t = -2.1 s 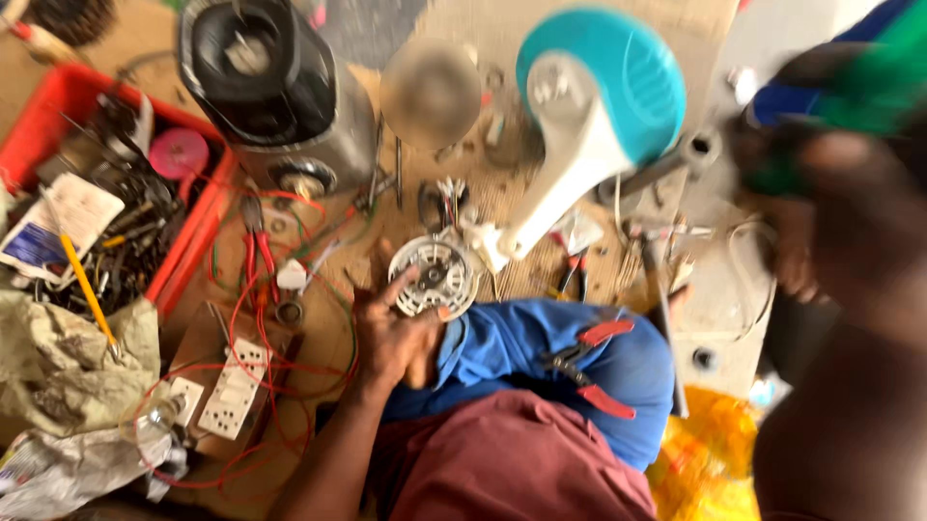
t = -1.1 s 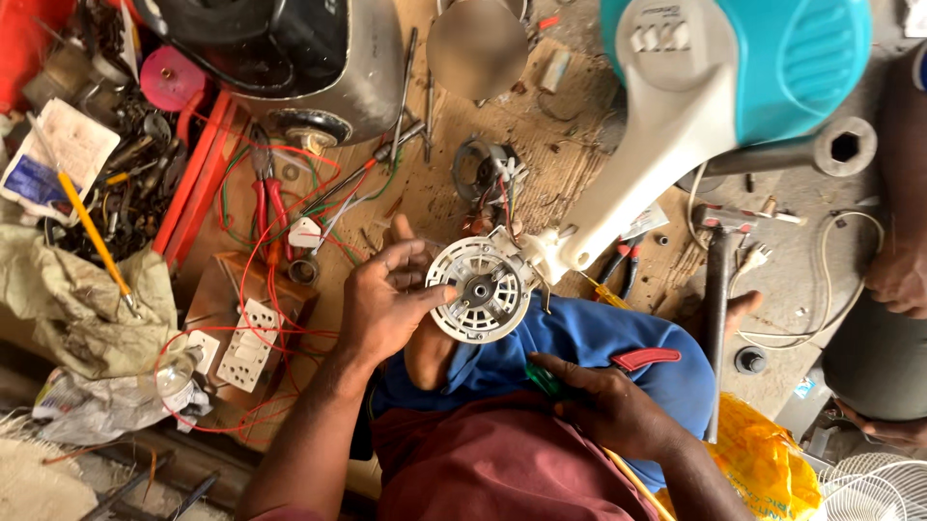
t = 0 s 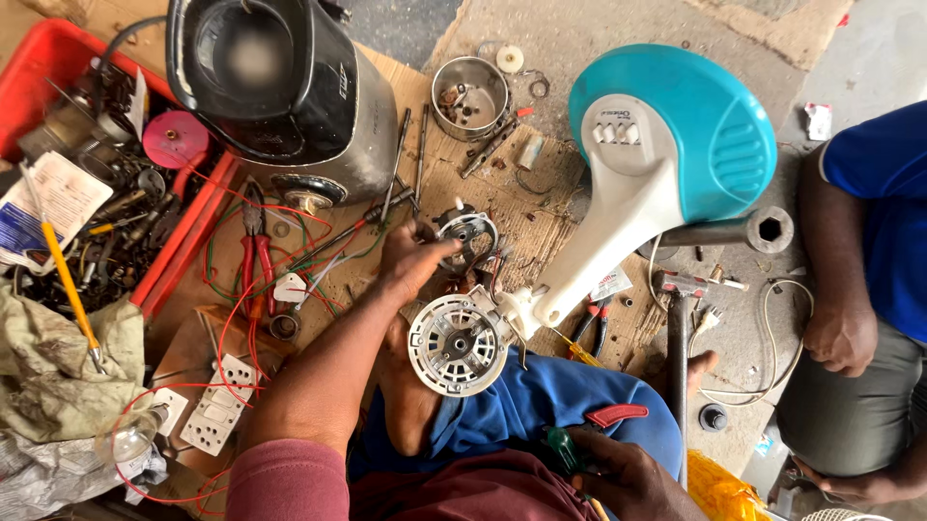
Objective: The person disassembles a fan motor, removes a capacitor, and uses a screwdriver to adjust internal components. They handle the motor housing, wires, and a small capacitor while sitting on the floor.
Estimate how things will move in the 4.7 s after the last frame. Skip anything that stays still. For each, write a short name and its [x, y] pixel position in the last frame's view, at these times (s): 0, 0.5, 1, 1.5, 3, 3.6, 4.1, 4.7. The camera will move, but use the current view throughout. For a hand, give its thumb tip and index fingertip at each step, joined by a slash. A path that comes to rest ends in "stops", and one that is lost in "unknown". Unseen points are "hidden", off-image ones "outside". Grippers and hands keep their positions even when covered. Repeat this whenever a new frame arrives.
teal and white fan stand: [634, 188] [634, 188] [641, 178] [642, 103] [626, 150] stops
round white slotted motor cover: [458, 344] [458, 344] [464, 341] [534, 304] [553, 306] stops
metal motor housing with gearbox: [466, 239] [430, 240] [430, 246] [445, 251] [473, 270] [477, 268] [500, 247] [500, 247]
copper stator coil: [462, 282] [462, 282] [462, 282] [473, 291] [504, 304] stops
long yellow screwdriver with green handle: [594, 502] [567, 512] [567, 512] [567, 512] [856, 489] [579, 373] [608, 370] [556, 424]
left hand: [447, 245]/[434, 241] [407, 240]/[407, 237] [406, 247]/[409, 240] [422, 267]/[420, 231] [460, 269]/[450, 251] [455, 264]/[456, 251] [318, 365]/[300, 392] [365, 477]/[308, 474]
right hand: [578, 485]/[567, 434] [568, 404]/[567, 374] [505, 340]/[550, 294] [568, 295]/[597, 231] [715, 485]/[706, 439] [666, 462]/[652, 429] [620, 439]/[609, 416] [664, 513]/[650, 477]

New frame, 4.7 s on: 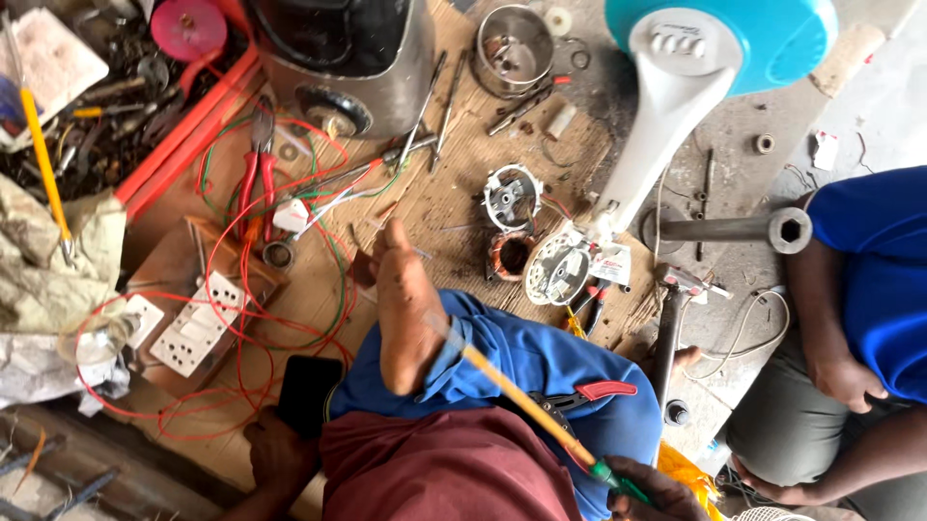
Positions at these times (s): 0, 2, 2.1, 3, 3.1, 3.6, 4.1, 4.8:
long yellow screwdriver with green handle: [529, 405] [524, 447] [524, 447] [524, 447] [524, 447] [524, 447] [524, 447] [487, 468]
red-handled wire stripper: [577, 401] [429, 285] [340, 249] [312, 254] [324, 227] [319, 252] stops
black smartphone: [309, 395] [616, 452] [607, 457] [604, 451] [602, 452] [612, 452] [608, 454] [620, 443]
left hand: [330, 427]/[269, 416] [424, 308]/[415, 332] [336, 243]/[331, 244] [327, 248]/[316, 235] [375, 247]/[370, 242] [437, 281]/[431, 263] [450, 235]/[436, 227] [479, 208]/[471, 195]
right hand: [623, 501]/[613, 467] [672, 458]/[645, 436] [656, 454]/[632, 440] [627, 479]/[619, 464] [614, 479]/[615, 465] [603, 466]/[620, 464] [655, 489]/[624, 481] outside

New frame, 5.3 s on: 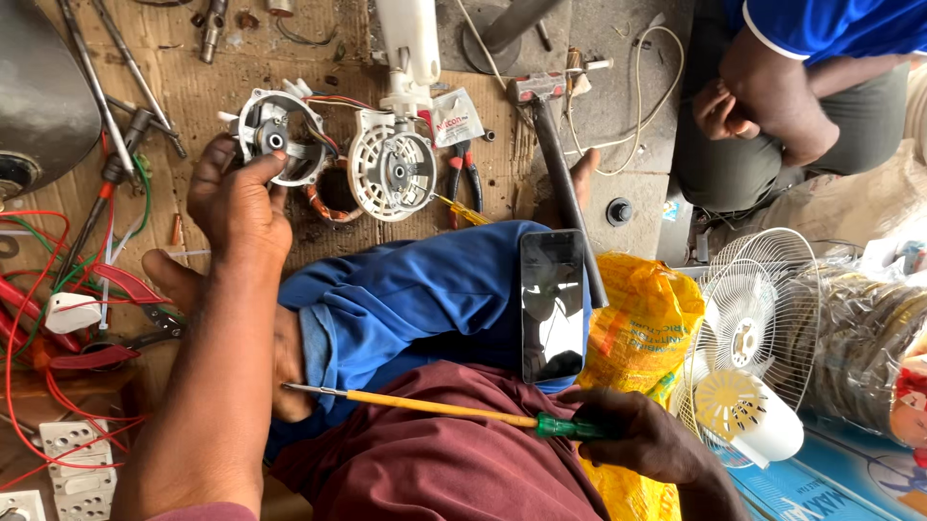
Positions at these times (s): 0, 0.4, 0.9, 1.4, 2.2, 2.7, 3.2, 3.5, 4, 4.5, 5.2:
metal motor housing with gearbox: [280, 137] [281, 144] [273, 144] [271, 136] [279, 165] [280, 167] [283, 167] [284, 167] [285, 168] [286, 169] [279, 161]
long yellow screwdriver with green handle: [452, 410] [462, 408] [449, 362] [449, 362] [512, 358] [429, 276] [424, 270] [425, 269] [418, 276] [414, 286] [420, 270]
left hand: [276, 158]/[237, 132] [277, 169]/[249, 134] [269, 169]/[234, 128] [258, 160]/[247, 146] [238, 163]/[252, 166] [248, 164]/[256, 164] stops
right hand: [583, 452]/[564, 406] [580, 458]/[561, 427] [573, 369]/[612, 309] [559, 371]/[600, 305] [659, 440]/[640, 397] [528, 343]/[519, 312] [519, 336]/[511, 307] [524, 337]/[514, 307] [509, 351]/[499, 317] [508, 359]/[497, 325] [514, 295]/[491, 286]

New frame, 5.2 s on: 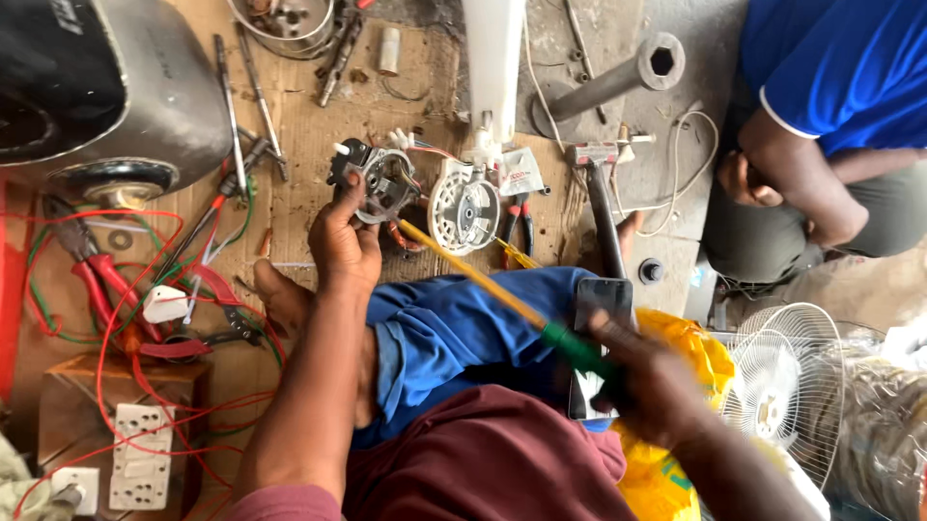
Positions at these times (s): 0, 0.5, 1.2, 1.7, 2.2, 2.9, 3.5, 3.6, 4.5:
metal motor housing with gearbox: [381, 184] [382, 182] [378, 184] [383, 187] [383, 191] [385, 188] [386, 194] [388, 194] [400, 175]
long yellow screwdriver with green handle: [500, 294] [490, 302] [508, 269] [514, 259] [520, 252] [516, 227] [533, 207] [533, 208] [508, 135]
left hand: [351, 186]/[355, 179] [352, 182]/[353, 177] [342, 184]/[350, 183] [343, 184]/[350, 189] [344, 188]/[351, 187] [350, 186]/[356, 182] [350, 190]/[354, 187] [349, 189]/[355, 187] [374, 174]/[385, 158]
right hand: [584, 326]/[561, 316] [555, 335]/[540, 350] [597, 306]/[586, 279] [603, 303]/[598, 267] [617, 295]/[601, 276] [620, 267]/[607, 253] [638, 215]/[617, 217] [636, 218]/[616, 223] [539, 134]/[571, 96]

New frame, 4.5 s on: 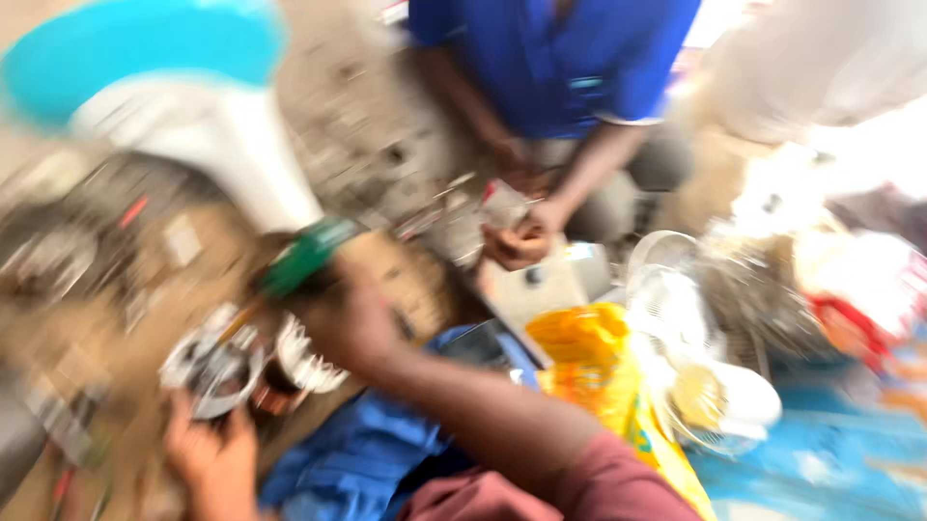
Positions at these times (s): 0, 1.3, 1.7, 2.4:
metal motor housing with gearbox: [214, 369] [226, 369] [197, 383] [194, 352]
long yellow screwdriver with green handle: [261, 301] [313, 296] [369, 318] [323, 428]
left hand: [183, 389]/[189, 364] [236, 408]/[219, 388] [195, 411]/[181, 399] [161, 358]/[178, 337]
right hand: [273, 296]/[278, 253] [323, 310]/[315, 291] [387, 320]/[386, 286] [341, 470]/[327, 468]

